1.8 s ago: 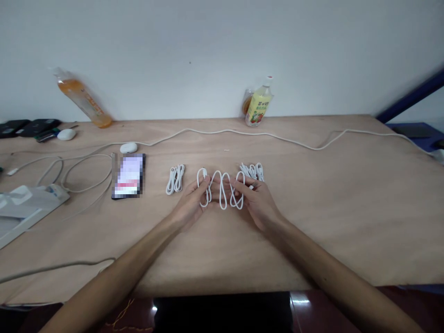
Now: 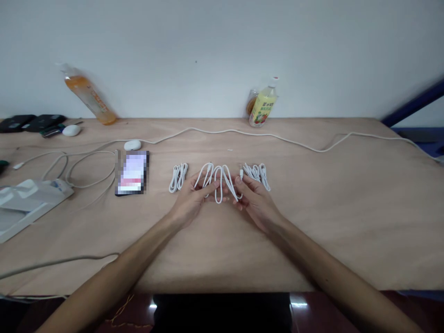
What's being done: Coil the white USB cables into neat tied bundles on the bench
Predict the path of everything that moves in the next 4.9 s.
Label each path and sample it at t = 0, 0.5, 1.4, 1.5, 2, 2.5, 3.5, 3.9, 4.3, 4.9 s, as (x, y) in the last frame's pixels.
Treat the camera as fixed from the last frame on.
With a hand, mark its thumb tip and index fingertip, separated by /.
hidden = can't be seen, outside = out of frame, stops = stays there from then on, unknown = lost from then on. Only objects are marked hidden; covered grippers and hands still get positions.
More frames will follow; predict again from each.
left hand: (227, 184)/(223, 176) (228, 184)/(224, 176) (223, 179)/(219, 179) (222, 179)/(218, 178) (216, 174)/(214, 174) (223, 179)/(218, 177) (218, 177)/(217, 175) (215, 175)/(209, 175) (208, 167)/(212, 172) (212, 176)/(213, 174)
right hand: (231, 178)/(222, 179) (225, 185)/(227, 187) (222, 201)/(224, 204) (221, 200)/(225, 205) (227, 187)/(230, 193) (224, 188)/(234, 195) (226, 182)/(232, 192) (233, 178)/(235, 187) stops

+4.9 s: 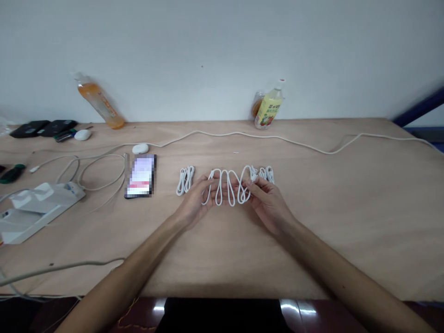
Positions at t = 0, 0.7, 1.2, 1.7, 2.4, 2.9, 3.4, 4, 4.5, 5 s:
white USB cable: (229, 187) (238, 188) (234, 191) (234, 191) (237, 187) (237, 185) (234, 183) (236, 179) (237, 184) (237, 185)
left hand: (219, 179)/(221, 177) (229, 186)/(225, 172) unknown
right hand: (244, 181)/(247, 189) (245, 179)/(243, 184) (244, 184)/(245, 187) (244, 184)/(246, 187) (245, 181)/(248, 191) (255, 175)/(251, 177) (254, 174)/(250, 175) (253, 174)/(249, 179) (247, 177)/(241, 179) (247, 177)/(241, 179)

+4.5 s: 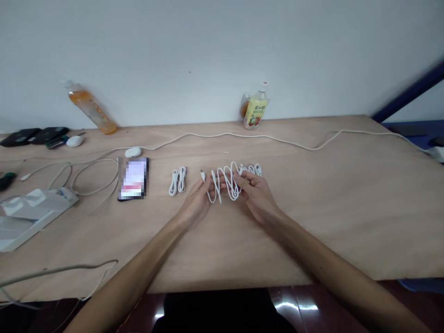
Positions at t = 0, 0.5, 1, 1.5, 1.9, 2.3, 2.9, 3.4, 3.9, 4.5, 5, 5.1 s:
left hand: (215, 172)/(224, 173) (220, 180)/(226, 173) (226, 183)/(223, 171) (218, 178)/(221, 170) (222, 180)/(226, 172) (222, 181)/(227, 175) (221, 184)/(224, 177) (216, 179)/(223, 168) (212, 177)/(222, 169) (203, 171)/(220, 166) (210, 175)/(220, 167) (213, 177)/(220, 167)
right hand: (232, 174)/(228, 177) (232, 174)/(229, 177) (232, 173)/(226, 181) (232, 173)/(227, 183) (229, 176)/(226, 183) (226, 178)/(227, 186) (223, 180)/(228, 191) (227, 178)/(233, 192) (227, 177)/(227, 187) stops

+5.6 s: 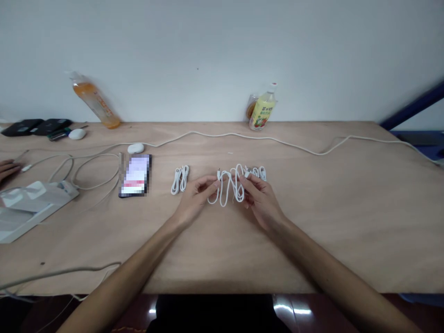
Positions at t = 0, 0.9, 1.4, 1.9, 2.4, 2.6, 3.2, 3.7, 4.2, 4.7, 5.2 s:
left hand: (225, 182)/(227, 180) (232, 203)/(228, 181) (227, 193)/(230, 184) (227, 187)/(232, 183) (228, 185)/(231, 184) (228, 183)/(231, 186) (227, 181)/(230, 185) (222, 177)/(231, 175) (226, 183)/(236, 178) (218, 179)/(230, 171) (225, 185)/(229, 175)

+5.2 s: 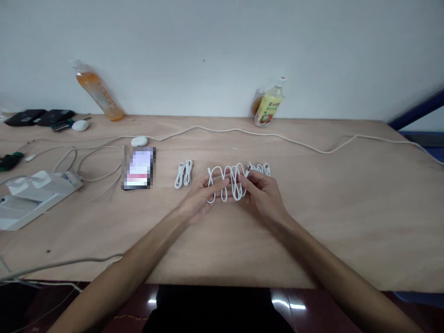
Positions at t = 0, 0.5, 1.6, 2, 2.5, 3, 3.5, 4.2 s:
left hand: (229, 180)/(233, 170) (223, 175)/(224, 168) (209, 162)/(224, 162) (197, 158)/(223, 159) (193, 156)/(221, 155) (190, 155)/(218, 155) (189, 157)/(219, 156) (199, 158)/(226, 162)
right hand: (236, 175)/(236, 186) (238, 173)/(239, 183) (244, 168)/(240, 174) (243, 169)/(239, 172) (242, 170)/(237, 173) (242, 171)/(237, 174) (242, 170)/(236, 173) (235, 175)/(233, 186)

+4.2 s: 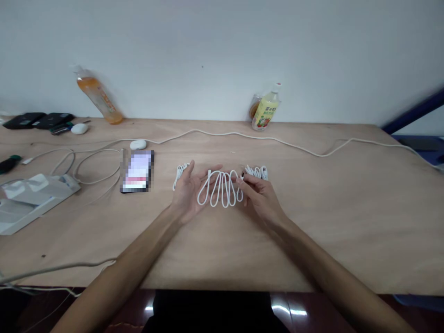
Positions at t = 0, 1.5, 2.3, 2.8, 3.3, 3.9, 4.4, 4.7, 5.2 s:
white USB cable: (221, 188) (232, 189) (231, 198) (233, 198) (233, 199) (229, 196) (226, 192) stops
left hand: (197, 161)/(224, 165) (224, 180)/(227, 197) (230, 183)/(224, 202) (226, 187)/(223, 207) (234, 189)/(233, 197) (216, 182)/(223, 180) (213, 180)/(220, 178) (213, 179)/(219, 179) (217, 180)/(221, 190)
right hand: (233, 178)/(231, 188) (225, 189)/(227, 196) (229, 194)/(227, 196) (235, 189)/(234, 196) (236, 188)/(241, 206) (225, 198)/(225, 195) (229, 193)/(228, 185) (230, 190)/(224, 187) (230, 191)/(221, 192)

